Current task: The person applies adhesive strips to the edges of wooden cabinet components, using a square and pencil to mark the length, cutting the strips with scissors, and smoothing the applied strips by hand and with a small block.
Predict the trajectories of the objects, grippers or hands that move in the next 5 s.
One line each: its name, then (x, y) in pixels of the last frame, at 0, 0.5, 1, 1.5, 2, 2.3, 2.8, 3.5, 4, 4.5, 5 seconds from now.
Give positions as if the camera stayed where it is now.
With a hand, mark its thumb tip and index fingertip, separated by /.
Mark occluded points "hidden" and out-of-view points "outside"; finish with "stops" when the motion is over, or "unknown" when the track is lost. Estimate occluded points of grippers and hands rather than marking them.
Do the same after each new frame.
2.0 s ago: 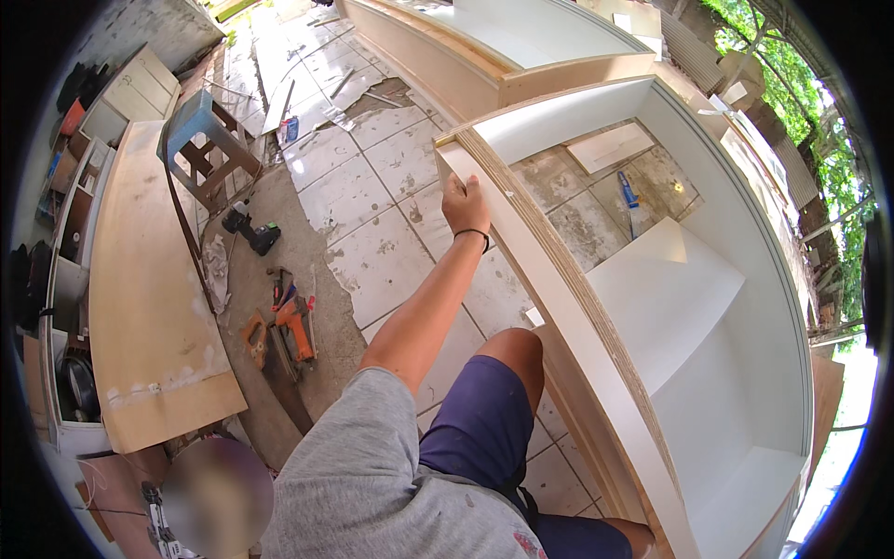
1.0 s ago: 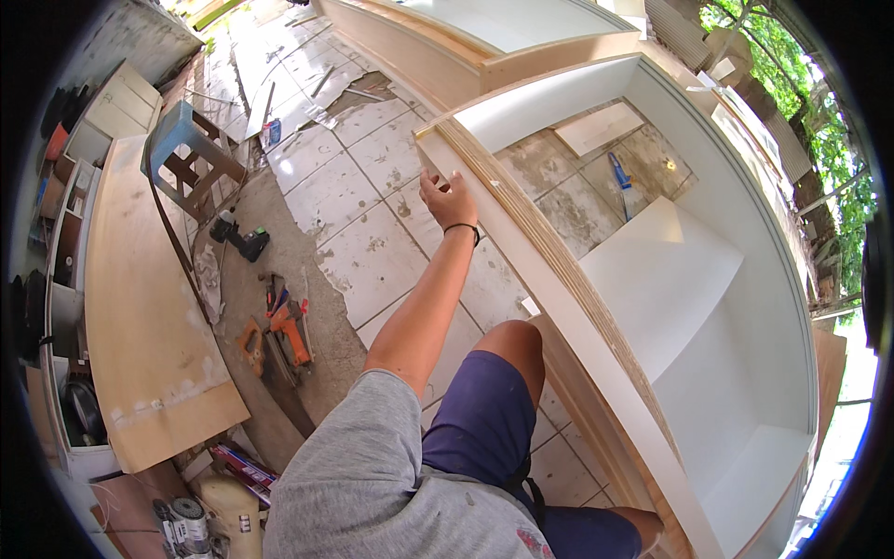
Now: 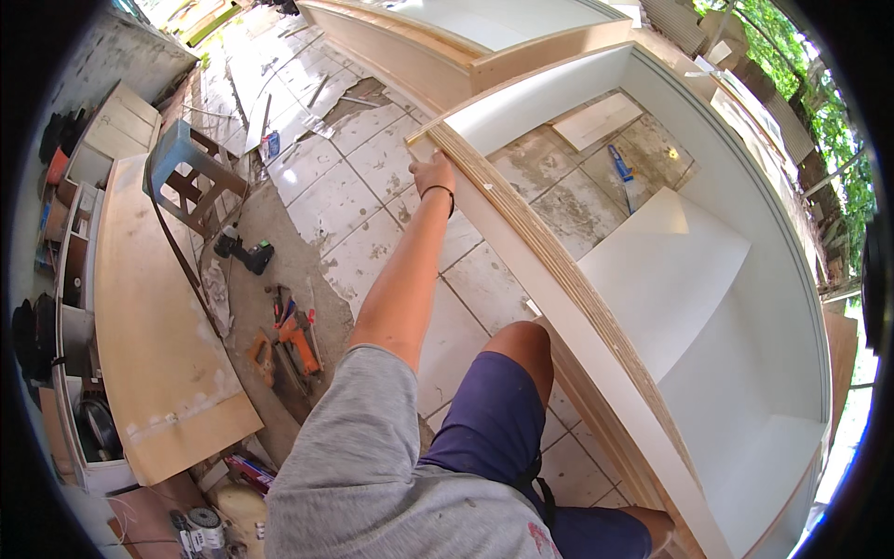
long white laminate strip: (570, 321) (573, 335) (582, 347) (582, 360) (580, 362) (593, 374) (599, 369) (592, 367) (575, 339) (575, 338) (569, 334)
left hand: (438, 151)/(420, 166) (466, 191)/(457, 195) (469, 199)/(460, 206) (545, 294)/(529, 284) (551, 293)/(533, 278) (547, 292)/(527, 275) (550, 342)/(573, 323) (552, 340)/(568, 323) (535, 321)/(537, 286) (479, 220)/(479, 199) (460, 195)/(455, 172)

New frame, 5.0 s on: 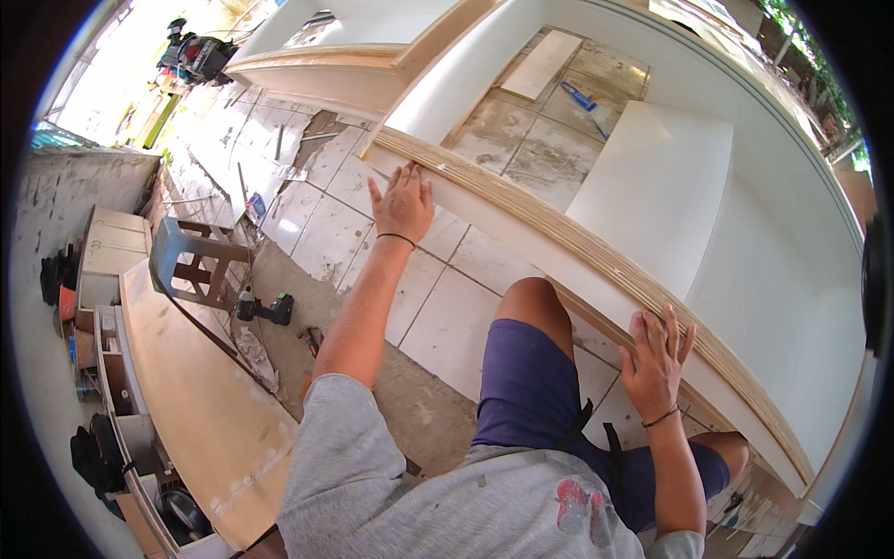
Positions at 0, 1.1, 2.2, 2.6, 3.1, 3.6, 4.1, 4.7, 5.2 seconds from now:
long white laminate strip: (576, 277) (587, 280) (683, 373) (686, 371) (681, 364) (705, 387) (711, 392) (721, 397) (724, 398)
left hand: (429, 185)/(418, 167) (474, 237)/(477, 197) (666, 379)/(690, 358) (668, 376)/(689, 360) (658, 363)/(681, 347) (693, 404)/(733, 366) (703, 408)/(743, 361) (689, 393)/(732, 345) (697, 405)/(738, 352)
right hand: (628, 351)/(639, 318) (487, 261)/(484, 208) (735, 423)/(727, 427) (738, 419)/(728, 425) (765, 451)/(760, 451) (761, 445)/(756, 447) (760, 442)/(752, 447) (781, 471)/(773, 474) (781, 470)/(774, 472)

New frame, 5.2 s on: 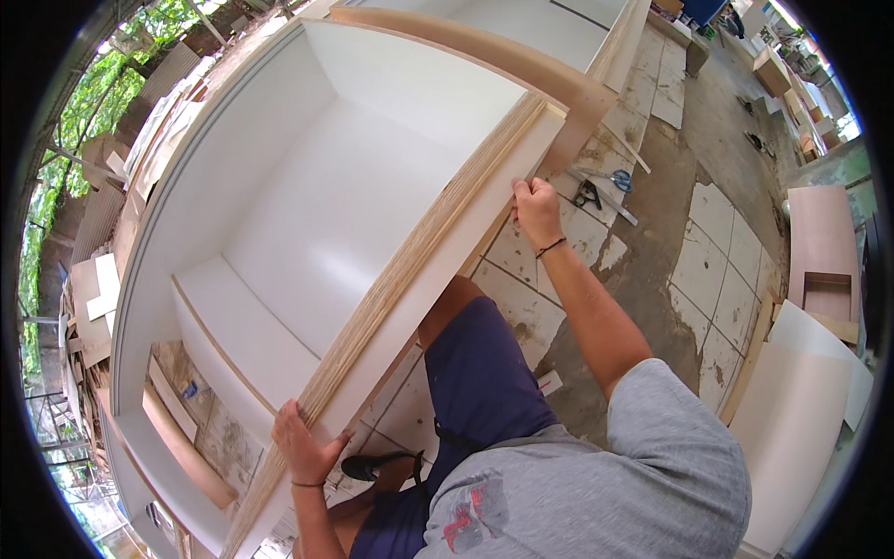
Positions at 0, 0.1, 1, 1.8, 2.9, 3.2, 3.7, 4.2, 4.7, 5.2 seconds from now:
long white laminate strip: (349, 393) (356, 384) (373, 362) (370, 362) (349, 404) stops
small white and red block: (549, 382) (549, 382) (549, 382) (549, 382) hidden hidden (537, 386) (564, 308) (597, 160) (574, 125)
left hand: (351, 433)/(292, 397) (373, 403)/(308, 367) (379, 386)/(319, 349) (376, 380)/(321, 344) (350, 429)/(298, 401) (332, 414)/(295, 410) (322, 417)/(288, 416) (327, 417)/(291, 417) (333, 415)/(295, 413) (338, 417)/(301, 416)
right hand: (514, 179)/(516, 193) (515, 175)/(522, 186) (527, 144)/(534, 129) (417, 322)/(427, 263) (409, 407)/(375, 352) (420, 393)/(395, 364) (537, 398)/(531, 386) (537, 394)/(538, 379) (589, 180)/(591, 157) (563, 106)/(572, 107)

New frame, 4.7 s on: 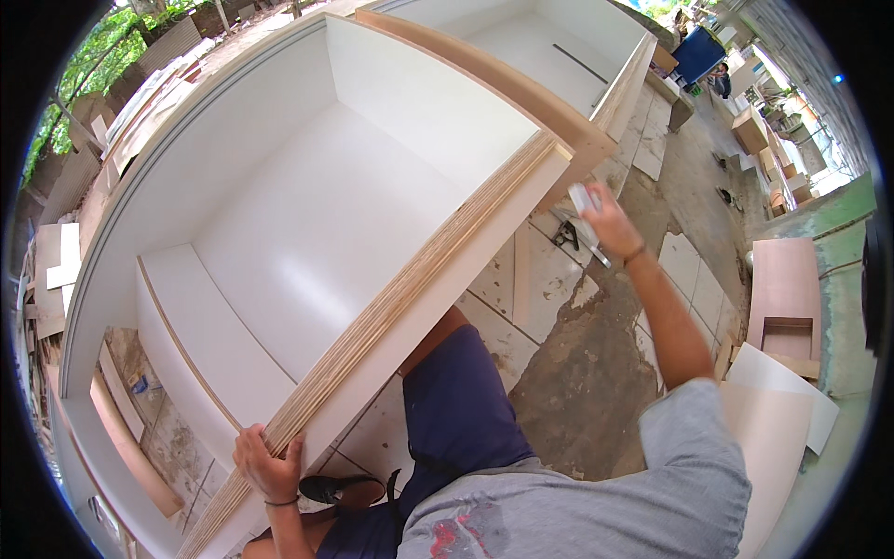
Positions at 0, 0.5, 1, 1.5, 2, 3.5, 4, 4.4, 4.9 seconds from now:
long white laminate strip: (335, 415) (335, 415) (335, 415) (335, 415) (335, 415) (335, 415) (253, 506) (232, 534) outside
small white and red block: (583, 200) (563, 165) (523, 209) (424, 302) (446, 282) (316, 428) (257, 508) (225, 555) outside
left hand: (302, 435)/(260, 431) (309, 438)/(267, 434) (309, 441)/(269, 433) (303, 448)/(267, 423) (268, 477)/(231, 473) (272, 468)/(231, 462) (216, 534)/(225, 529) (222, 538)/(225, 523) (240, 547)/(231, 520)
right hand: (570, 218)/(574, 197) (554, 146)/(560, 148) (520, 182)/(531, 189) (455, 297)/(460, 265) (497, 282)/(466, 266) (392, 393)/(361, 390) (324, 463)/(297, 458) (272, 511)/(255, 508) (240, 541)/(229, 536)

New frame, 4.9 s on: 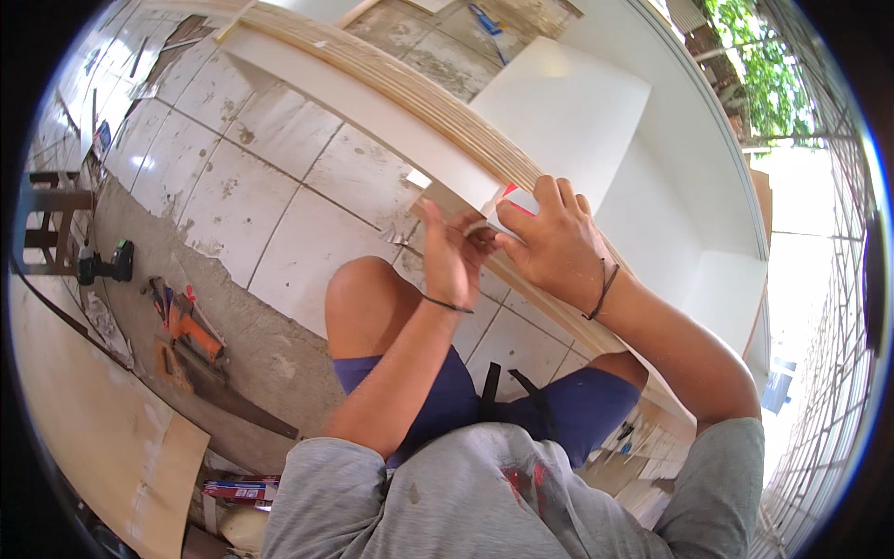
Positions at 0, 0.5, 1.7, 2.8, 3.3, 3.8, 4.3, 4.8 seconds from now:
small white and red block: (511, 207) (388, 109) (245, 40) (554, 239) (577, 434) hidden hidden hidden
left hand: (419, 200)/(491, 205) (453, 207)/(507, 205) (522, 221)/(521, 218) (437, 171)/(447, 171) (404, 139)/(414, 138) (345, 207)/(315, 190) (202, 371)/(199, 369) (268, 378)/(251, 371)
right hand: (508, 243)/(507, 220) (386, 137)/(382, 113) (242, 49)/(242, 33) (549, 258)/(569, 215) (578, 425)/(582, 429) (673, 361)/(688, 355) (595, 237)/(611, 213) (568, 245)/(593, 214)

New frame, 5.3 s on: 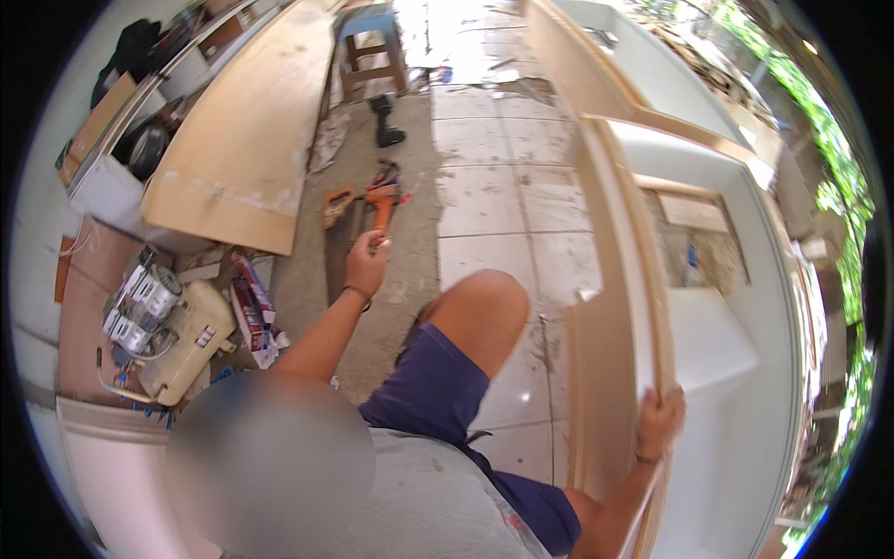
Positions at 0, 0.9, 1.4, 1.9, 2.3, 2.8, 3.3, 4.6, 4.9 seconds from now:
thin brown edge banding strip: (324, 105) (326, 104) (332, 79) (329, 75) (356, 45) (517, 59) (675, 304) hidden outside
left hand: (383, 240)/(379, 232) (328, 139)/(313, 134) (319, 125)/(321, 127) (319, 109)/(317, 108) (349, 83)/(348, 80) (584, 209)/(586, 190) (634, 522)/(671, 483) (569, 442)/(566, 435) (648, 527)/(647, 513)
right hand: (650, 392)/(677, 389) (675, 319)/(705, 331) (671, 312)/(694, 330) (670, 313)/(695, 330) (660, 317)/(681, 329) (616, 278)/(655, 262) (693, 439)/(690, 421) unknown

